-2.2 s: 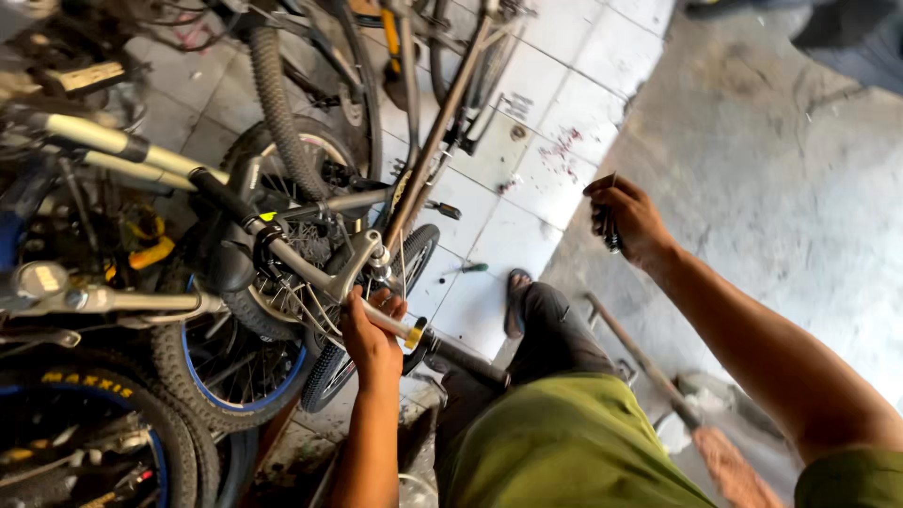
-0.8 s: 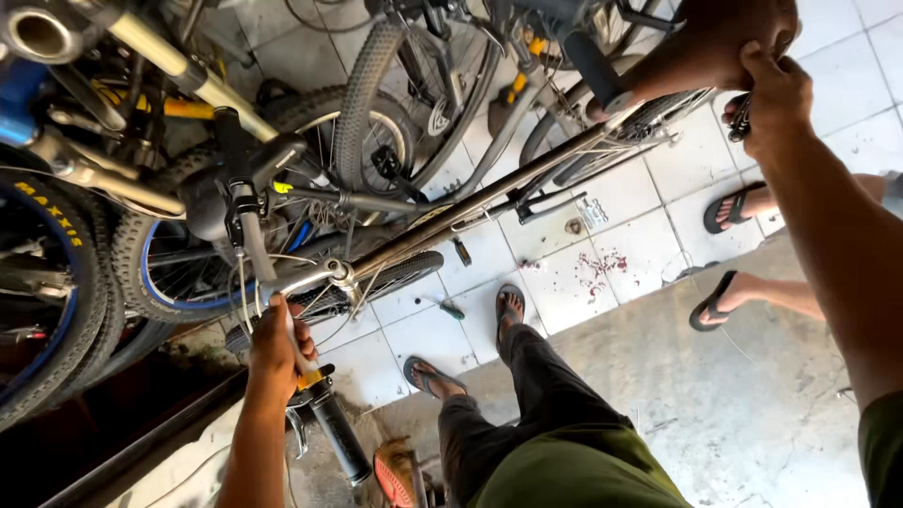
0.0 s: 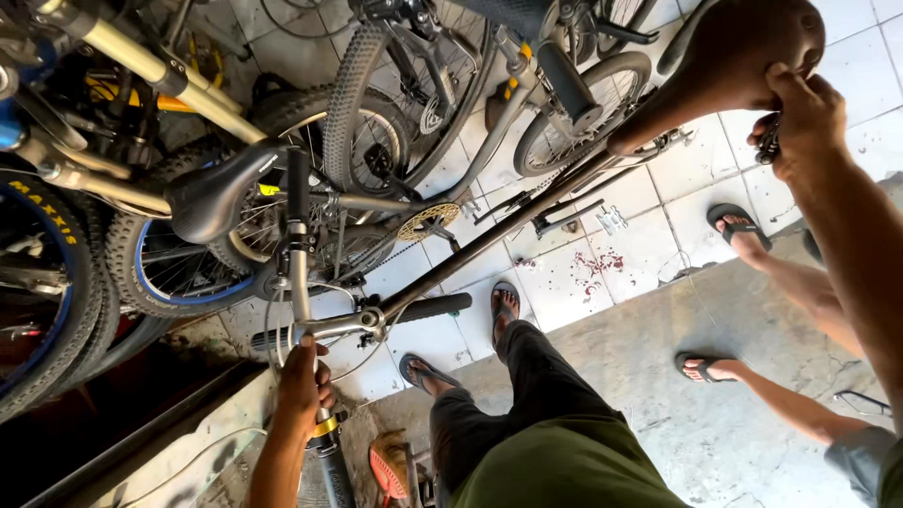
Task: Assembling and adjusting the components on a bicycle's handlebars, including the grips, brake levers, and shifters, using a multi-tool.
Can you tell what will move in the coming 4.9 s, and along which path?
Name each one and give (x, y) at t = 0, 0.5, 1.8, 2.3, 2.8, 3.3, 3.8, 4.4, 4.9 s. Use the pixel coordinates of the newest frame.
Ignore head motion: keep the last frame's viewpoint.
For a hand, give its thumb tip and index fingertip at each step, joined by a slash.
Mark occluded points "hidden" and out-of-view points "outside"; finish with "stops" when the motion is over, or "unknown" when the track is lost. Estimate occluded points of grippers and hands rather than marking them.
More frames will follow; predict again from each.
bronze bicycle with brown saddle: (511, 226) (524, 264) (521, 299) (504, 294) (506, 281) (517, 289) (516, 346) (531, 377) (517, 439)
folding multi-tool: (768, 140) (789, 220) (771, 268) (493, 385) (428, 481) outside outside outside outside
left hand: (304, 336)/(324, 357) (318, 384)/(337, 400) (324, 393)/(342, 406) (325, 344)/(348, 356) (345, 344)/(365, 348) (376, 396)/(385, 405) (379, 404)/(381, 379) (367, 403)/(389, 373) (387, 455)/(422, 431)
right hand: (774, 68)/(770, 81) (809, 150)/(799, 170) (837, 208)/(792, 239) (490, 397)/(484, 372) (407, 496)/(422, 479) outside outside outside outside

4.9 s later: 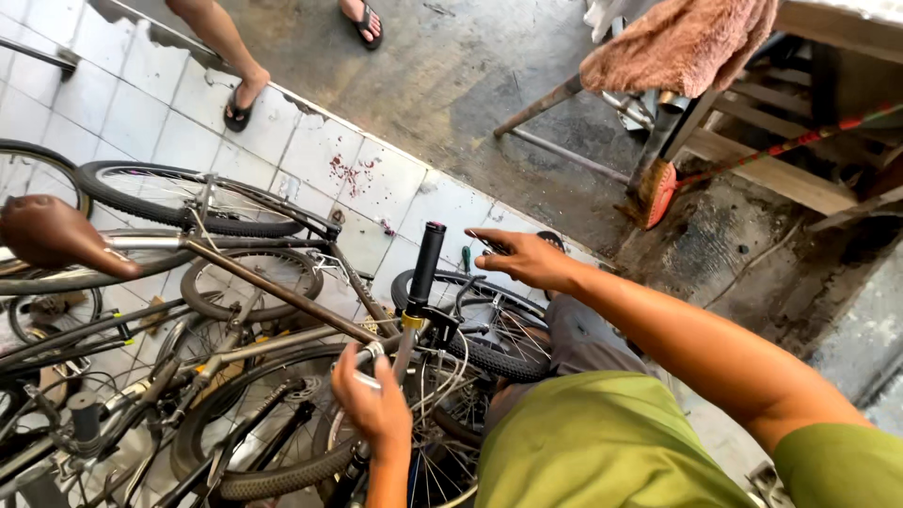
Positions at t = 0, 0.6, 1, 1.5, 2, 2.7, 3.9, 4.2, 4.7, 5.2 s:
bronze bicycle with brown saddle: (275, 292) (272, 274) (270, 272) (266, 280) (262, 279) stops
folding multi-tool: (494, 246) (473, 239) (468, 229) (465, 223) (466, 234) (468, 221) stops
left hand: (380, 361)/(351, 343) (434, 209)/(445, 232) (440, 204)/(450, 225) (446, 201)/(456, 223) (448, 201)/(456, 219) (444, 207)/(455, 221) (448, 204)/(459, 217) (444, 208)/(445, 204) (445, 218)/(443, 210) (450, 214)/(443, 210)
right hand: (476, 260)/(466, 230) (455, 247)/(457, 236) (452, 238)/(457, 232) (449, 231)/(461, 228) (465, 237)/(467, 217) (455, 228)/(466, 228) (460, 226)/(470, 221) (454, 225)/(465, 218) (456, 229)/(461, 222) (457, 232)/(462, 220)

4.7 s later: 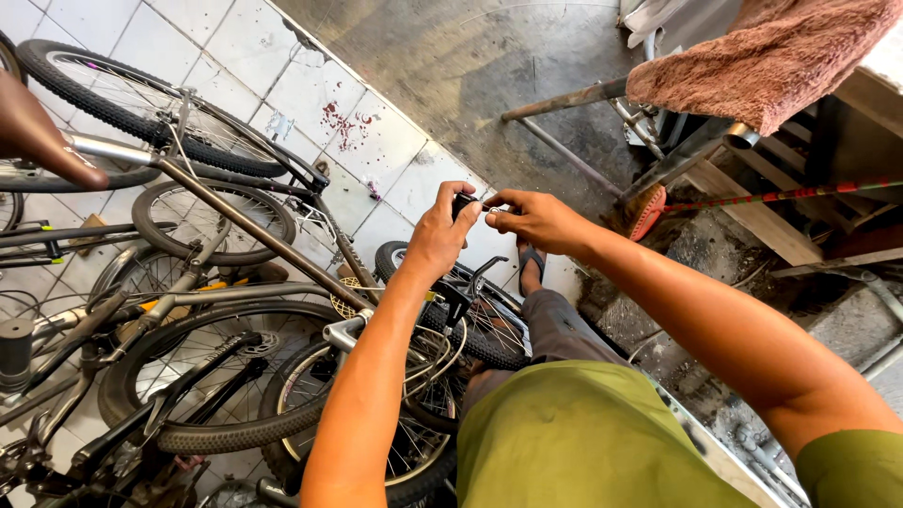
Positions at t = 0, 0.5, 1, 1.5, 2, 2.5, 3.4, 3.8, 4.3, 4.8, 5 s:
folding multi-tool: (501, 210) (503, 213) (505, 212) (504, 212) (504, 215) (503, 216) (502, 214) (511, 233) (497, 217) (498, 213) (507, 231)
left hand: (475, 203)/(471, 195) (479, 200)/(470, 194) (481, 202)/(468, 193) (483, 201)/(472, 192) (482, 201)/(470, 193) (483, 202)/(475, 194) (481, 202)/(473, 195) (468, 198)/(471, 199) (456, 193)/(462, 200) (469, 200)/(459, 211) (475, 210)/(458, 212)
right hand: (488, 218)/(487, 211) (486, 221)/(489, 209) (488, 219)/(488, 209) (490, 221)/(488, 207) (489, 223)/(486, 206) (488, 223)/(485, 206) (486, 209)/(482, 208) (490, 211)/(483, 214) (480, 220)/(471, 200) (479, 214)/(477, 216) (482, 208)/(481, 219)

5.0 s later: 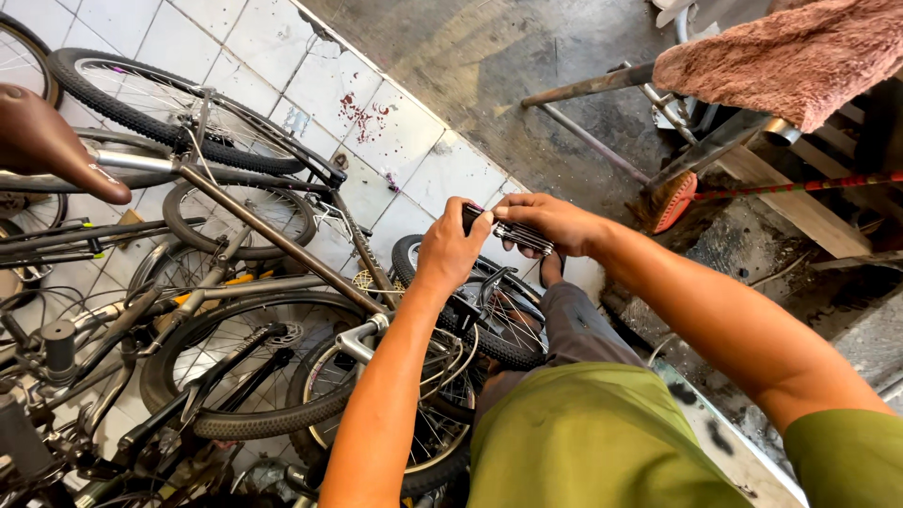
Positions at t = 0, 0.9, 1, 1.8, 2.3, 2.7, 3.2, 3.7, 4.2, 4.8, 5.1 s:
bronze bicycle with brown saddle: (277, 238) (301, 210) (302, 206) (299, 208) (298, 208) (286, 217) (276, 226) (275, 226) (282, 225) (286, 218) (285, 218)
folding multi-tool: (522, 236) (501, 214) (502, 215) (512, 209) (487, 177) (489, 185) (480, 196) (492, 189) (509, 191) (492, 184) (484, 191)
right hand: (497, 212)/(496, 223) (493, 221)/(487, 208) (494, 219)/(487, 211) (510, 205)/(497, 209) (491, 202)/(481, 192) (487, 201)/(475, 197) (473, 203)/(470, 198) (479, 210)/(471, 202) (487, 215)/(481, 209) (481, 200)/(484, 206) (484, 206)/(482, 205)

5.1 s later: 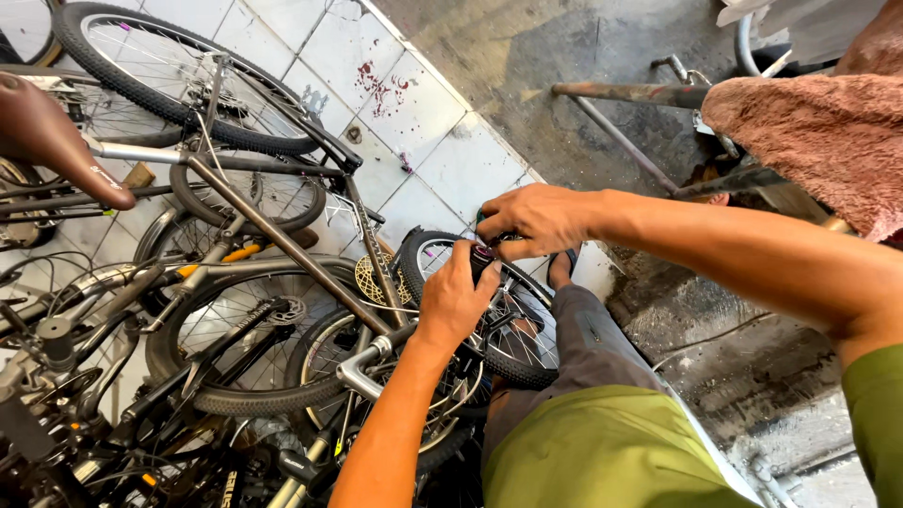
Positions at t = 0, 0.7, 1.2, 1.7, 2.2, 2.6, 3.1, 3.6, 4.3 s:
folding multi-tool: (497, 233) (489, 235) (490, 241) (483, 235) (476, 231) (485, 233) stops
right hand: (495, 252)/(493, 246) (477, 240)/(491, 249) (474, 236)/(485, 252) (480, 240)/(478, 233) (485, 242)/(477, 219) (489, 228)/(471, 216) (480, 222)/(480, 216) (498, 232)/(500, 221) (488, 230)/(480, 218)

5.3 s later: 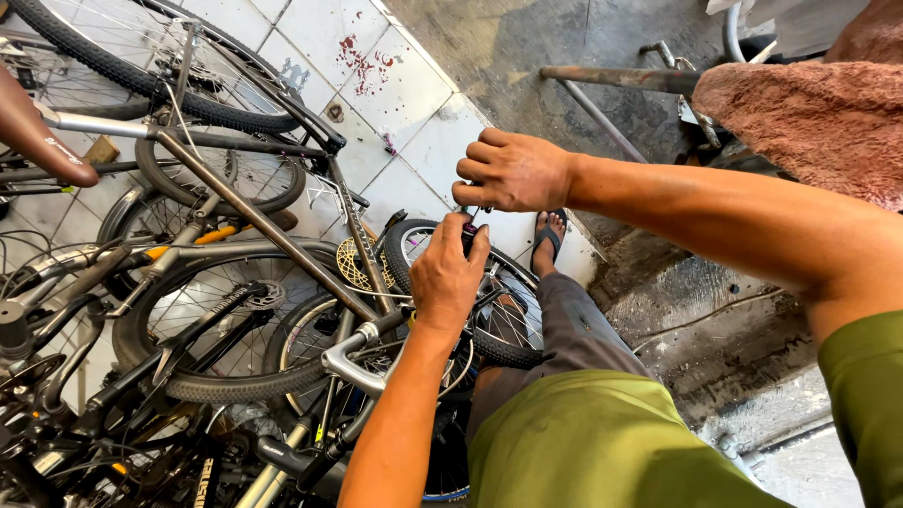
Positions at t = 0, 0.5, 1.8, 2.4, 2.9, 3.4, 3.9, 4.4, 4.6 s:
bronze bicycle with brown saddle: (262, 226) (257, 226) (244, 247) (242, 277) (242, 283) (246, 275) (250, 269) (241, 270) (235, 280)
folding multi-tool: (481, 207) (475, 211) (569, 275) (509, 336) (463, 334) (417, 361) (445, 307) (445, 317) (446, 316)
left hand: (483, 229)/(466, 223) (485, 231)/(466, 224) (488, 235)/(472, 227) (397, 277)/(412, 289) (409, 281)/(415, 293) (406, 279)/(417, 295) (409, 270)/(424, 280) (399, 275)/(414, 280) (402, 281)/(418, 286)
right hand: (463, 186)/(467, 188) (460, 194)/(472, 193) (551, 291)/(565, 276) (507, 338)/(501, 330) (436, 345)/(443, 337) (419, 368)/(402, 346) (435, 317)/(436, 299) (424, 325)/(431, 311) (430, 327)/(434, 309)

